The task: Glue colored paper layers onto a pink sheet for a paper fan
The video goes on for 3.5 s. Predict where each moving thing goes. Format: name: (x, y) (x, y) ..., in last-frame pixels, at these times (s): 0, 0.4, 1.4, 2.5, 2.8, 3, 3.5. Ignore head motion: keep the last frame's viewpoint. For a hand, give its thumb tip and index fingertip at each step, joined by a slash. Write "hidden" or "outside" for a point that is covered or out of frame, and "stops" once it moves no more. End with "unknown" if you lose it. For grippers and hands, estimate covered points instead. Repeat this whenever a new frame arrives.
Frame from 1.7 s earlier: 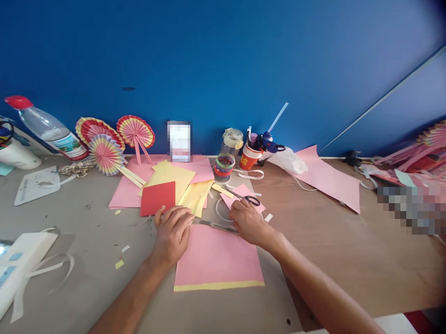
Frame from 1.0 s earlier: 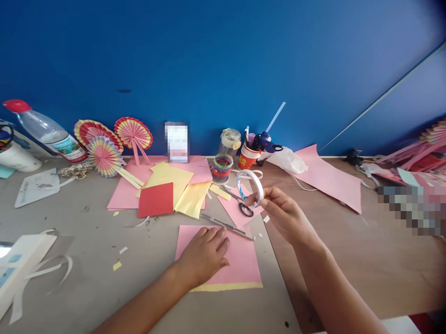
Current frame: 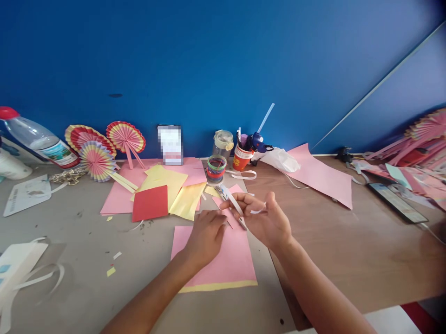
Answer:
white double-sided tape roll: (231, 200) (213, 209) (220, 216) (231, 195) (226, 201) (225, 201) (220, 206)
left hand: (222, 225)/(229, 221) (204, 224)/(206, 218) (211, 232)/(214, 229) (216, 244)/(225, 245) (220, 252)/(223, 263) (236, 303)/(231, 310) outside
right hand: (267, 189)/(230, 204) (237, 209)/(215, 219) (237, 206)/(236, 199) (235, 206)/(228, 208) (227, 211)/(223, 216) (228, 211)/(224, 216) (223, 220)/(227, 228)

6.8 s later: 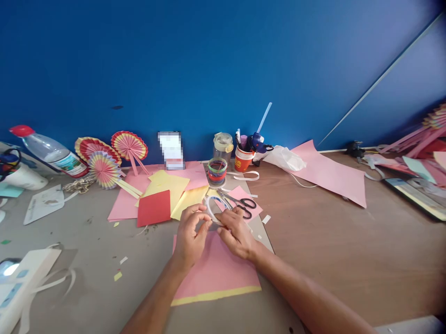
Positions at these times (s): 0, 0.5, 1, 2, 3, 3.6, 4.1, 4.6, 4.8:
white double-sided tape roll: (217, 211) (217, 210) (218, 210) (221, 206) (224, 203) (230, 197) (258, 184) (254, 189) (253, 190)
long white tape strip: hidden (209, 219) (207, 216) (204, 213) (205, 212) (207, 209) (177, 191) (218, 225) (219, 251)
left hand: (207, 219)/(209, 222) (198, 214)/(198, 217) (191, 211)/(190, 213) (184, 209)/(185, 211) (183, 209)/(183, 211) (187, 211)/(188, 214) (161, 203)/(161, 203) (199, 230)/(202, 235) (203, 247)/(208, 253)
right hand: (219, 227)/(214, 227) (225, 224)/(217, 224) (226, 221)/(220, 222) (230, 218)/(223, 220) (231, 215)/(224, 213) (237, 210)/(230, 210) (260, 192)/(255, 191) (243, 199)/(235, 190) (231, 254)/(212, 231)

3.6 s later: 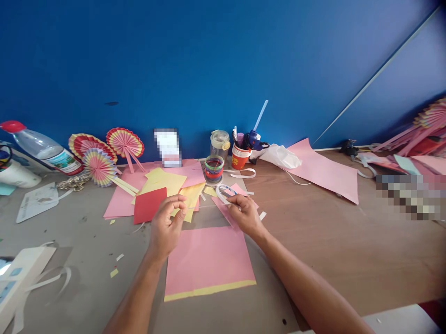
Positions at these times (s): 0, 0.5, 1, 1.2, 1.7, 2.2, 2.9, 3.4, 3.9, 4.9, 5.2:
white double-sided tape roll: (226, 194) (254, 182) (250, 187) stops
long white tape strip: (203, 206) (173, 188) (214, 221) (214, 246) (188, 226) (200, 260) (196, 237) (198, 238) (192, 234) (194, 229) (194, 230)
left hand: (183, 207)/(184, 210) (157, 200)/(157, 200) (195, 226)/(198, 231) (198, 242)/(203, 248) (173, 237)/(171, 240) (185, 270)/(182, 272) (175, 237)/(173, 244) (175, 248)/(177, 251) (170, 233)/(171, 238) (172, 228)/(174, 233) (171, 231)/(173, 235)
right hand: (233, 207)/(226, 206) (256, 189)/(251, 188) (239, 196)/(231, 187) (225, 248)/(207, 227) (228, 233)/(229, 243) (208, 266)/(197, 259) (221, 234)/(214, 238) (220, 229)/(215, 229) (215, 231)/(210, 233) (219, 226)/(213, 216) (219, 226)/(212, 217)

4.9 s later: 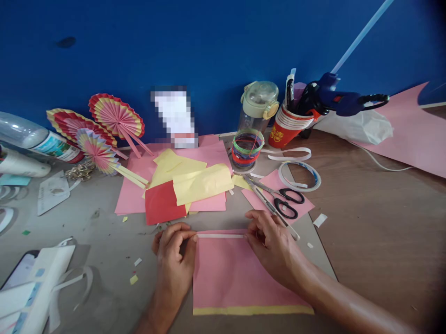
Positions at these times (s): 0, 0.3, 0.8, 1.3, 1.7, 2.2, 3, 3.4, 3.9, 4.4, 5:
pink sheet with yellow edge: (246, 271) (246, 271) (246, 271) (246, 271) (246, 271) (246, 271) (246, 271) (246, 271) (246, 269) (246, 268) (243, 259)
long white tape strip: (221, 236) (221, 235) (220, 234) (219, 232) (220, 233) (220, 234) (222, 235) (224, 239) (223, 249) (234, 262) (222, 240)
left hand: (192, 234)/(195, 238) (191, 235)/(194, 238) (191, 234)/(194, 239) (192, 234)/(194, 237) (191, 233)/(193, 236) (191, 233)/(193, 240) (193, 236)/(201, 230) (197, 239)/(201, 237) (194, 252)/(197, 259) unknown

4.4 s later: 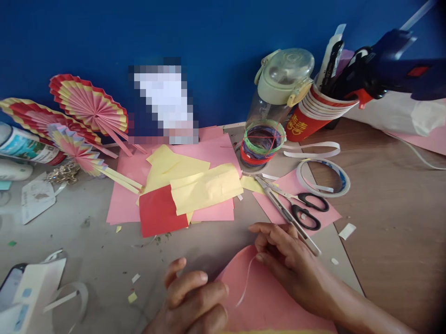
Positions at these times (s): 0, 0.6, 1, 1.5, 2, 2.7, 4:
long white tape strip: (245, 286) (230, 259) (229, 255) (227, 254) (228, 253) (227, 245) (225, 245)

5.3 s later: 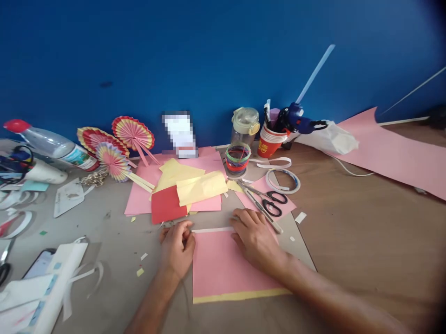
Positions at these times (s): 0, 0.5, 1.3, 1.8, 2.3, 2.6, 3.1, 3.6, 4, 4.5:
pink sheet with yellow edge: (237, 263) (236, 265) (247, 283) (251, 278) (250, 273) (250, 274) (256, 269) (249, 271) (242, 254) (237, 242)
long white tape strip: (213, 230) (211, 230) (225, 242) (228, 240) (216, 236) (217, 235) (226, 233) (226, 233) hidden hidden
left hand: (190, 233)/(192, 226) (194, 241)/(194, 233) (200, 247)/(195, 247) (202, 244)/(200, 245) (206, 246)/(203, 241) (199, 240)/(195, 242) (200, 239)/(201, 240) (200, 237)/(197, 239) (208, 249)/(208, 243) (202, 253)/(213, 247)
right hand: (238, 230)/(232, 227) (243, 230)/(238, 235) (255, 238)/(240, 220) (259, 219)/(243, 210) (225, 233)/(223, 242) (244, 237)/(246, 242) (263, 221)/(258, 230) (214, 260)/(206, 268) (213, 245)/(208, 250) (210, 245)/(209, 254)

